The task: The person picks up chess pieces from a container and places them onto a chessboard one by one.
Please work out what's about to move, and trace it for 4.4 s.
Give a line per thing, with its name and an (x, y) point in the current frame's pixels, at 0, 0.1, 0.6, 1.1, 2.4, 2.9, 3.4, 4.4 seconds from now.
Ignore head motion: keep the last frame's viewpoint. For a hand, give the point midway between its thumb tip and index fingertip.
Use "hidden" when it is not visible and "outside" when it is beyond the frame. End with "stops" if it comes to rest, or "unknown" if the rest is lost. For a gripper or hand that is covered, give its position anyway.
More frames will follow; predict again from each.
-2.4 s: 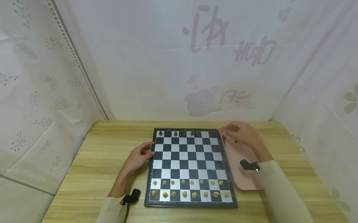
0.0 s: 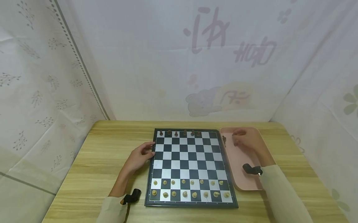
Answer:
dark brown chess knight: (234, 135) (233, 134) (230, 134) (224, 131) (206, 134) stops
right hand: (241, 136) (240, 135) (237, 133) (231, 130) (212, 135) (216, 132) (230, 131) (233, 140)

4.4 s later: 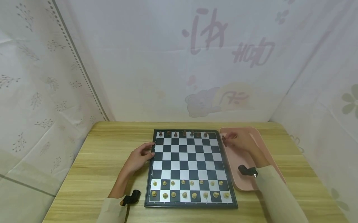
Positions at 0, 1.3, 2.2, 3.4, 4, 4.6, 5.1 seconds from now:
dark brown chess rook: (224, 139) (224, 138) (221, 133) (213, 135) stops
right hand: (232, 140) (233, 139) (227, 133) (219, 135) (225, 132) (243, 139) (246, 145)

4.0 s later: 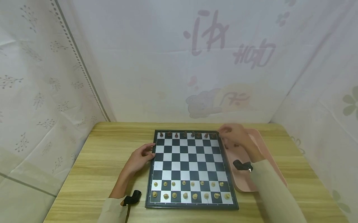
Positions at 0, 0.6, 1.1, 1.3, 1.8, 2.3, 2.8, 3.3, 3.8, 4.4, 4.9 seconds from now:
dark brown chess pawn: (235, 146) (235, 146) (235, 146) (235, 146) (236, 146) (235, 144) (230, 141) (220, 137) (205, 137) (186, 139) (171, 140)
right hand: (226, 133) (243, 140) (246, 146) (246, 144) (244, 144) (243, 142) (237, 139) (227, 137) (212, 137) (193, 139) (178, 141)

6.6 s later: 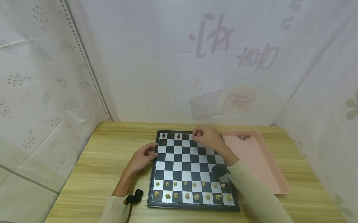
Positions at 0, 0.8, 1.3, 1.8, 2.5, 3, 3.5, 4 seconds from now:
right hand: (199, 137) (234, 140) (236, 149) (237, 149) (242, 147) (242, 146) (241, 144) (237, 143)

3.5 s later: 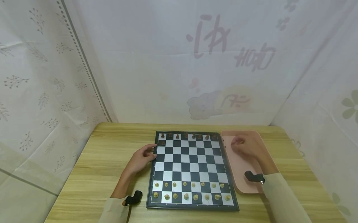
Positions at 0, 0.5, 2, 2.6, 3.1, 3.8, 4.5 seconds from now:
dark brown chess pawn: (232, 145) (228, 143) (201, 140) (189, 140) (177, 142) (171, 143) (170, 144)
right hand: (240, 144) (236, 143) (208, 140) (195, 141) (183, 142) (177, 143) (182, 142)

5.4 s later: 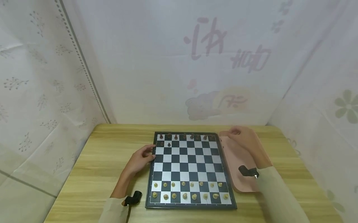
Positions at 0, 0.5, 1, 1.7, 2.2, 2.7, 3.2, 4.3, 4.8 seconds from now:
dark brown chess pawn: (221, 141) (221, 141) (221, 141) (223, 143) (224, 144) (224, 142) (219, 137) (184, 141) (178, 142)
right hand: (233, 133) (242, 136) (230, 144) (229, 146) (230, 145) (231, 143) (226, 137) (191, 142) (185, 144)

